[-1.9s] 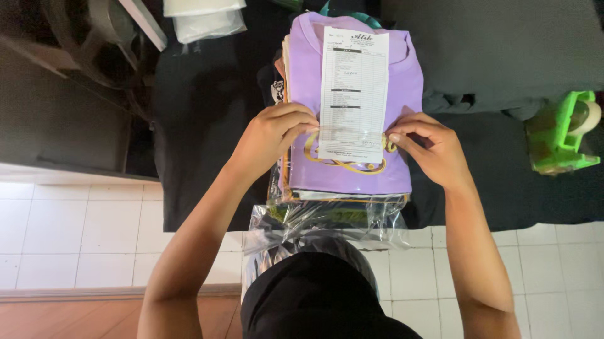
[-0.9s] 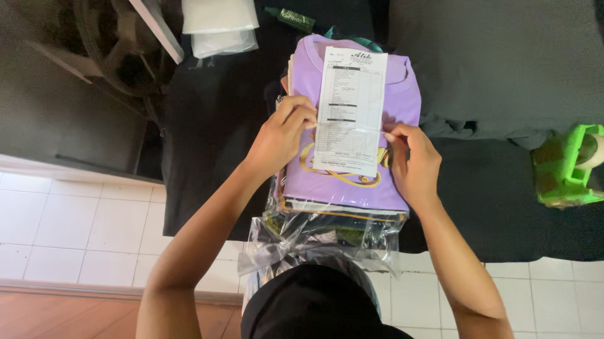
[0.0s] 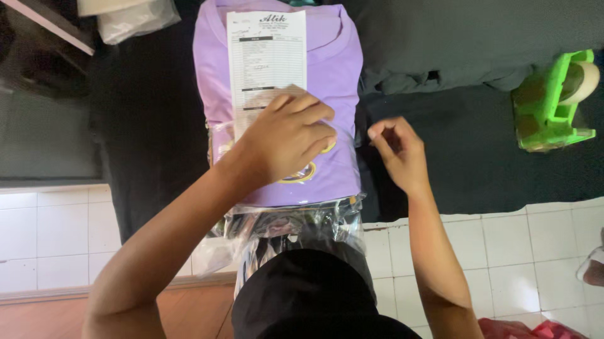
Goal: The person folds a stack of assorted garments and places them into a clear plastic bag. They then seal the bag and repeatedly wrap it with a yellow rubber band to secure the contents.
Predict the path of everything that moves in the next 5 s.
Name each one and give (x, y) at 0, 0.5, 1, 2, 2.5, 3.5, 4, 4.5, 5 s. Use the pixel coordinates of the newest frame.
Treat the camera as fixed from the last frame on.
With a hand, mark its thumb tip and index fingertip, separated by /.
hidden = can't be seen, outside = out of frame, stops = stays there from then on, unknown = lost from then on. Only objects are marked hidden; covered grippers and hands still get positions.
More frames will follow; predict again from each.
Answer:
stack of folded clothes with lilac shirt and receipt: (281, 105) (280, 107) (277, 107) (276, 106) (277, 107) (290, 106) (259, 113) (248, 117) (255, 117)
clear plastic bag: (283, 198) (287, 198) (285, 200) (284, 201) (288, 202) (296, 192) (189, 177) (145, 186) (166, 184)
left hand: (332, 144)/(329, 139) (341, 140)/(339, 133) (345, 130)/(342, 129) (353, 143)/(354, 138) (352, 138)/(354, 131) (210, 148)/(213, 135) (198, 75)/(191, 99) (283, 208)/(268, 180) (274, 200)/(287, 179)
right hand: (369, 132)/(372, 130) (354, 156)/(353, 146) (354, 148)/(350, 144) (355, 154)/(353, 145) (357, 139)/(358, 132) (355, 132)/(350, 121) (282, 202)/(290, 178) (331, 172)/(352, 134) (349, 111)/(339, 98)

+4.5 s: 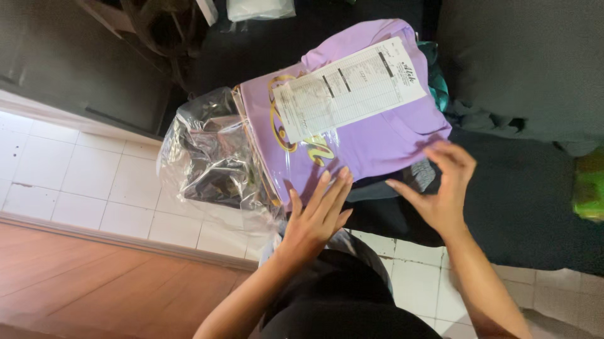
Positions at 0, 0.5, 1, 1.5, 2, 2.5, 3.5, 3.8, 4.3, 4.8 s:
stack of folded clothes with lilac shirt and receipt: (342, 115) (331, 116) (328, 119) (331, 130) (335, 125) (327, 130) (336, 154) stops
clear plastic bag: (236, 151) (241, 154) (242, 86) (254, 96) (256, 77) (273, 45) (319, 37) (322, 41) (328, 45) (335, 49)
left hand: (346, 204)/(345, 175) (326, 196)/(347, 179) (256, 160)/(270, 150) (299, 192)/(270, 171) (276, 164)/(239, 153) (271, 138)/(251, 113) (260, 88)/(274, 92) (277, 67)/(275, 62) (265, 73)/(266, 73) (270, 108)/(265, 98)
right hand: (396, 183)/(431, 154) (417, 133)/(409, 120) (358, 209)/(372, 181) (427, 212)/(421, 198) (391, 47)/(366, 14) (382, 91)/(370, 65) (416, 98)/(394, 96) (401, 79)/(377, 88) (418, 80)/(406, 72) (417, 104)/(398, 104)

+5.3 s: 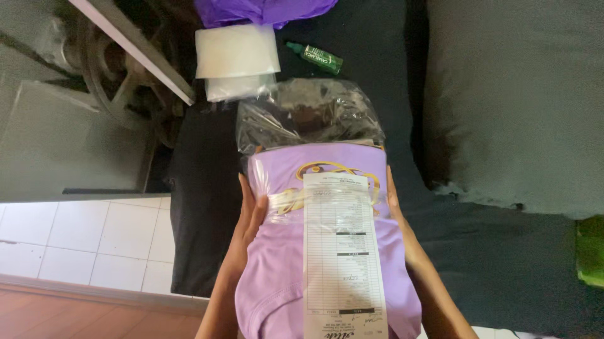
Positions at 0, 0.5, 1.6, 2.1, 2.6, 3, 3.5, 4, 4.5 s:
clear plastic bag: (311, 151) (314, 160) (317, 172) (318, 175) (318, 173) (319, 171) (315, 174) (314, 177) (312, 179)
left hand: (259, 204)/(242, 182) (264, 177)/(243, 151) (252, 197)/(237, 176) (261, 186)/(239, 169) (269, 210)/(246, 174) (248, 189)/(242, 173) (259, 191)/(249, 169) (293, 232)/(290, 220) (286, 232)/(291, 223)
right hand: (390, 191)/(386, 165) (389, 167)/(385, 143) (404, 208)/(399, 177) (394, 173)/(385, 148) (392, 198)/(381, 172) (397, 192)/(382, 173) (372, 181)/(360, 172) (382, 224)/(386, 212) (376, 220)/(380, 213)

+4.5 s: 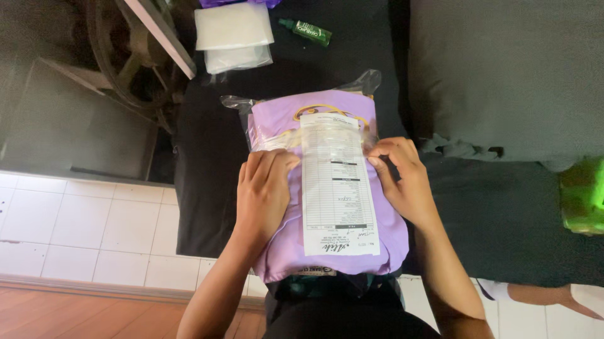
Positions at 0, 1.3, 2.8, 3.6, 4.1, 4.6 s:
stack of folded clothes with lilac shirt and receipt: (323, 186) (317, 184) (298, 193) (306, 184) (308, 183) (311, 178)
clear plastic bag: (310, 122) (313, 122) (293, 132) (294, 125) stops
left hand: (288, 170)/(292, 160) (396, 193)/(384, 182) (233, 189)/(234, 178) (262, 168)/(254, 156) (256, 166)/(255, 159) (265, 181)/(260, 179)
right hand: (370, 161)/(372, 153) (378, 165)/(381, 155) (299, 214)/(295, 186) (256, 210)/(259, 186) (252, 206)/(257, 187) (253, 203)/(258, 189)

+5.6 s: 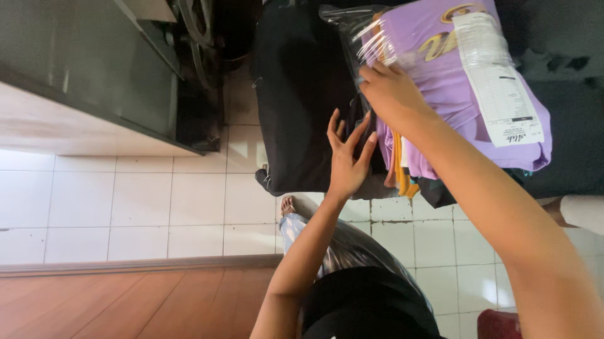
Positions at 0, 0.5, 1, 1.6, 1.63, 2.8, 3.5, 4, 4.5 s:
stack of folded clothes with lilac shirt and receipt: (453, 99) (446, 92) (442, 90) (436, 93) (437, 92) (443, 89) (459, 93) (476, 83) (462, 90)
clear plastic bag: (420, 42) (413, 41) (407, 39) (406, 48) (407, 47) (412, 46) (442, 38) (470, 23) (467, 28)
left hand: (372, 138)/(368, 118) (356, 130)/(339, 115) (377, 128)/(360, 109) (394, 135)/(370, 115) (393, 135)/(371, 116) (379, 134)/(363, 114) (441, 103)/(448, 77) (532, 74)/(516, 34) (494, 96)/(485, 54)
right hand: (372, 96)/(368, 92) (383, 105)/(370, 89) (372, 97)/(372, 88) (374, 110)/(372, 107) (372, 109)/(372, 105) (382, 125)/(379, 109) (524, 97)/(533, 76) (513, 67)/(526, 25) (489, 86)/(496, 50)

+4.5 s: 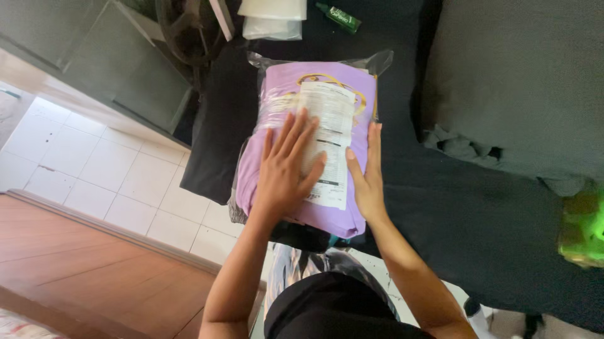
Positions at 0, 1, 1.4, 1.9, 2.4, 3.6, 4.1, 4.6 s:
left hand: (322, 160)/(314, 120) (316, 151)/(314, 116) (314, 152)/(312, 133) (371, 165)/(369, 134) (367, 179)/(367, 147) (366, 176)/(372, 152) (353, 170)/(362, 143) (369, 174)/(375, 151)
right hand: (349, 154)/(373, 125) (357, 143)/(359, 132) (366, 151)/(365, 143) (366, 172)/(366, 154) (375, 156)/(376, 145) (371, 157)/(371, 147) (370, 154)/(370, 155) (385, 167)/(382, 157)

